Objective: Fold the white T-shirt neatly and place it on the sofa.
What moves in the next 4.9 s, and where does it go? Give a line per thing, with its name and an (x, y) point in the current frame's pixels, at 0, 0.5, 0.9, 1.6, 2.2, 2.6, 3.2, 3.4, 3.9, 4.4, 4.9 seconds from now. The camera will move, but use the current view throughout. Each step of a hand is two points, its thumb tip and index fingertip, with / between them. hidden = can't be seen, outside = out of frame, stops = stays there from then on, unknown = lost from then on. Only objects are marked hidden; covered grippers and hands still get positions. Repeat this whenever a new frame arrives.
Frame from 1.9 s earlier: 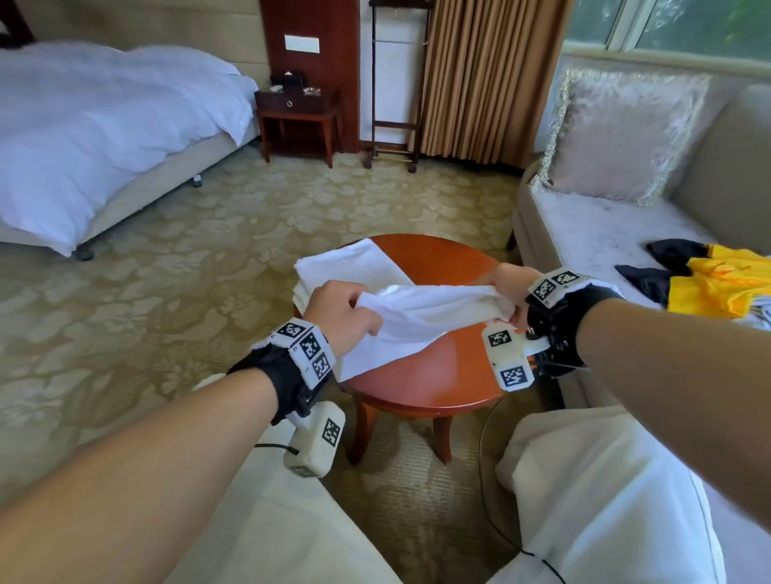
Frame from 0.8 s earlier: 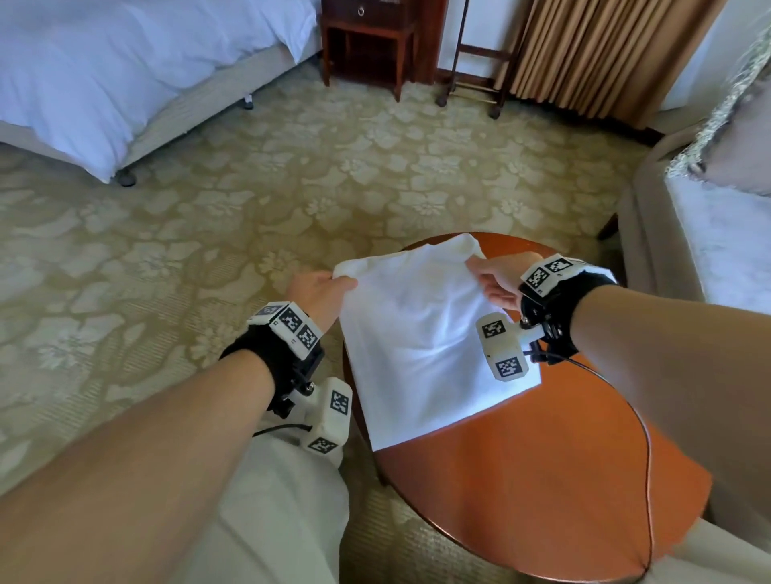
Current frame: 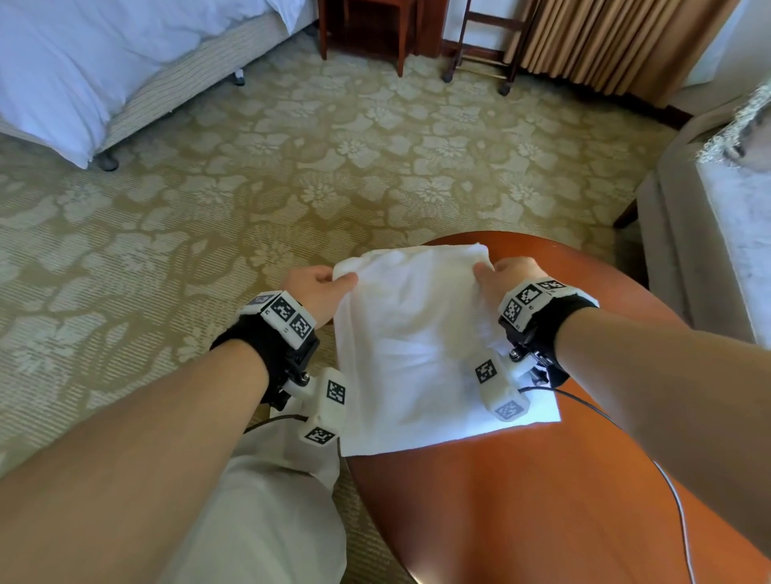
white T-shirt: (428, 349) (505, 422) (515, 424) (513, 406) (526, 414) (524, 408) (539, 420) (544, 447) (550, 490) (568, 470) (566, 468)
left hand: (354, 273)/(349, 287) (457, 317)/(426, 320) (491, 316)/(486, 303) (492, 287)/(491, 288) (543, 373)/(530, 315) (521, 410)/(503, 332) (478, 478)/(406, 406) (478, 501)/(403, 440) (471, 501)/(402, 456) (467, 447)/(447, 430) (466, 478)/(467, 430)
right hand: (482, 265)/(483, 287) (620, 349)/(623, 363) (606, 350)/(607, 341) (642, 337)/(628, 327) (535, 384)/(563, 318) (535, 418)/(569, 345) (589, 500)/(657, 481) (602, 544)/(633, 515) outside (702, 541)/(711, 542) (701, 546)/(710, 527)

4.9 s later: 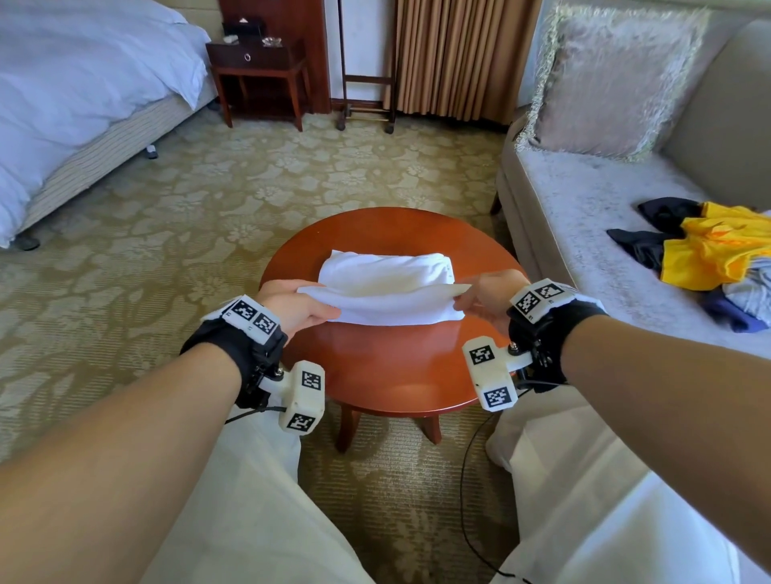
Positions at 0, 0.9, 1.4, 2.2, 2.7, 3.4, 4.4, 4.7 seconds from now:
white T-shirt: (385, 291) (386, 288) (388, 303) (390, 303) (393, 305) (398, 326) (395, 334) (412, 313)
left hand: (336, 316)/(334, 294) (332, 255)/(332, 259) (347, 285)/(337, 270) (358, 280)/(319, 260) (385, 294)/(379, 273) (376, 296)/(368, 303) (363, 328)/(353, 321) (369, 316)/(363, 306)
right hand: (457, 308)/(454, 295) (451, 272)/(453, 275) (443, 275)/(447, 290) (438, 280)/(470, 261) (391, 304)/(412, 278) (439, 293)/(454, 278) (442, 310)/(449, 318) (460, 293)/(465, 297)

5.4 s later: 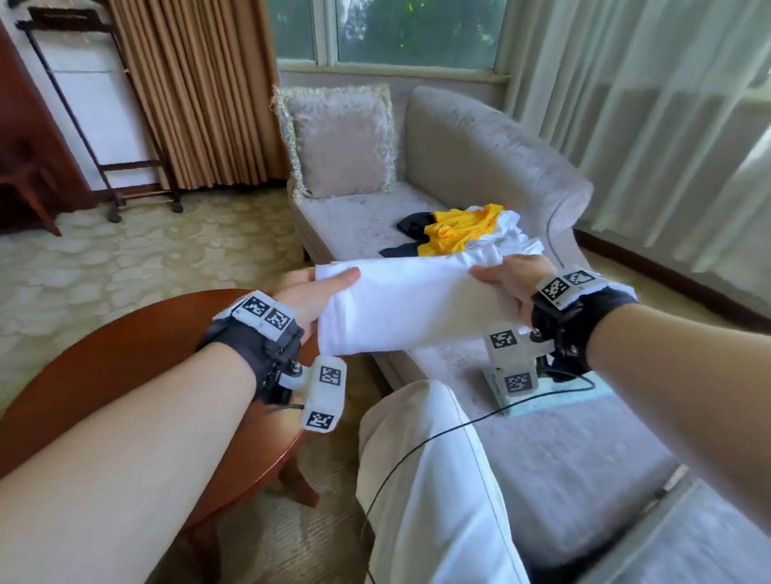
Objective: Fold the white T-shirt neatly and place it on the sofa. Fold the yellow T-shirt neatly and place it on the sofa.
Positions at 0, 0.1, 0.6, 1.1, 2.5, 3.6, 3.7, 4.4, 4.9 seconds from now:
white T-shirt: (416, 303) (469, 302) (572, 335) (559, 362) (539, 362) stops
light grey garment: (492, 243) (492, 243) (492, 243) (492, 243) (492, 243) (478, 233) (473, 226) (470, 182) (490, 238)
left hand: (360, 266)/(342, 273) (414, 260)/(387, 274) (510, 326)/(504, 326) (515, 363)/(505, 362) (537, 326)/(531, 329) (435, 249)/(444, 260) (440, 237)/(447, 246) (476, 180)/(460, 158) (446, 234)/(445, 233)
right hand: (461, 264)/(484, 279) (514, 266)/(536, 277) (614, 317)/(629, 317) (593, 338)/(606, 335) (537, 339)/(543, 328) (464, 250)/(467, 244) (475, 228)/(474, 223) (478, 109)/(462, 105) (505, 176)/(496, 170)

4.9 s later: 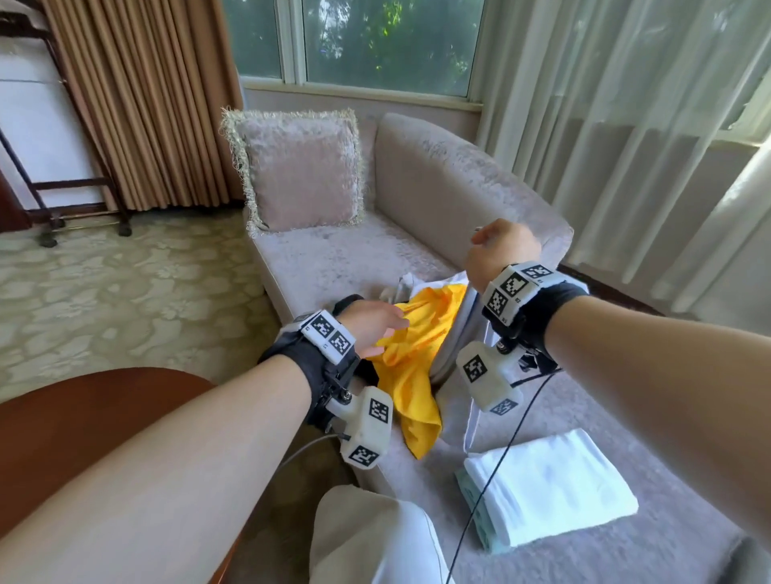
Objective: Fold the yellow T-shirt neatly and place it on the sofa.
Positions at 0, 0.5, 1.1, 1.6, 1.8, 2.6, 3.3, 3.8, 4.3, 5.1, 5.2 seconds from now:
yellow printed T-shirt: (416, 355) (419, 344) (416, 337) (332, 306) (245, 332) outside outside outside outside hidden outside
light grey garment: (464, 331) (460, 417) stops
left hand: (408, 320)/(407, 314) (434, 389)/(424, 384) (391, 359)/(391, 351) (330, 288)/(312, 274) (219, 270)/(218, 263) outside outside outside unknown
right hand: (482, 249)/(470, 238) (450, 348)/(463, 349) (433, 315)/(429, 322) (352, 225)/(332, 217) (248, 204)/(235, 196) outside outside outside outside outside outside

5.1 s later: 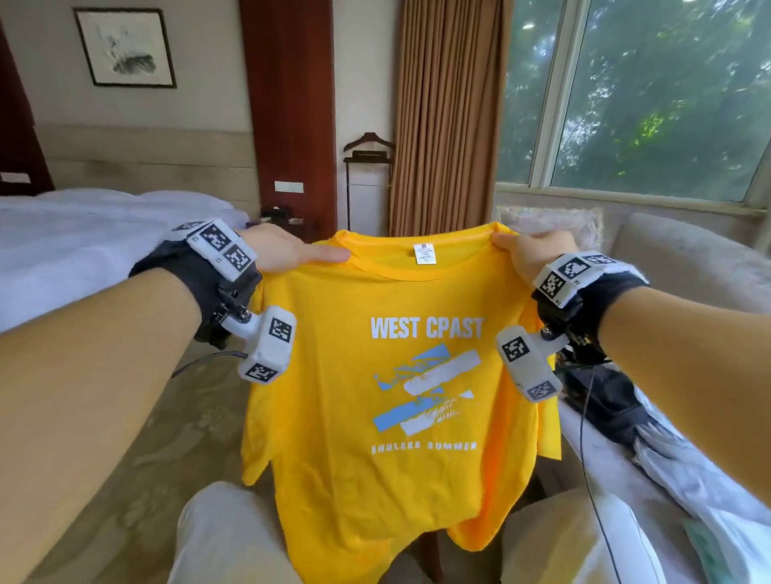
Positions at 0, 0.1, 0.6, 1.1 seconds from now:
yellow printed T-shirt: (404, 391) (405, 401) (392, 413) (394, 443)
left hand: (361, 249)/(307, 262) (345, 299)/(307, 291) (333, 330)/(321, 335) (341, 362)/(317, 368)
right hand: (496, 228)/(513, 250) (485, 247)/(500, 271) (447, 320)/(459, 336) (423, 353)/(439, 363)

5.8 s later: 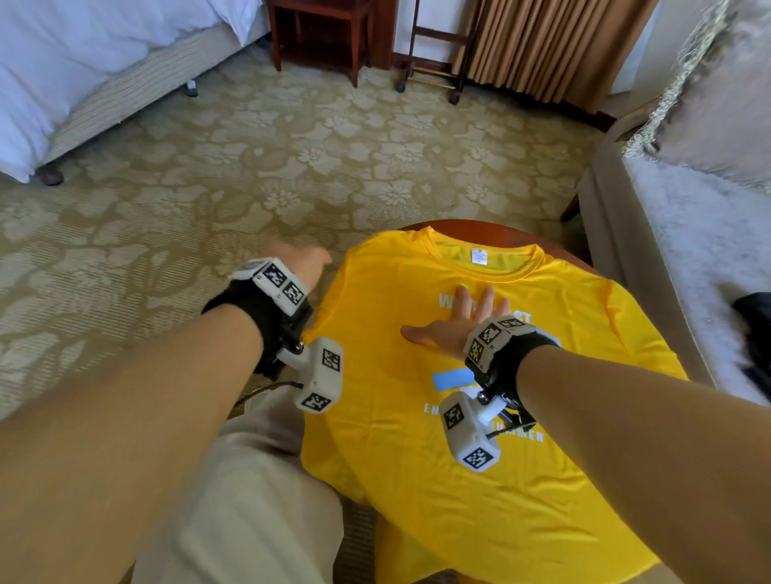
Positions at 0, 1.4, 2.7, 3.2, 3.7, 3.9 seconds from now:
yellow printed T-shirt: (482, 391) (485, 378) (502, 376) (486, 375) (499, 380) (513, 385)
left hand: (332, 254)/(311, 258) (642, 355)/(632, 329) (678, 386)/(655, 372) (677, 382)/(676, 352) (660, 341)/(626, 297) (652, 324)/(607, 282)
right hand: (403, 327)/(463, 286) (679, 368)/(656, 380) unknown

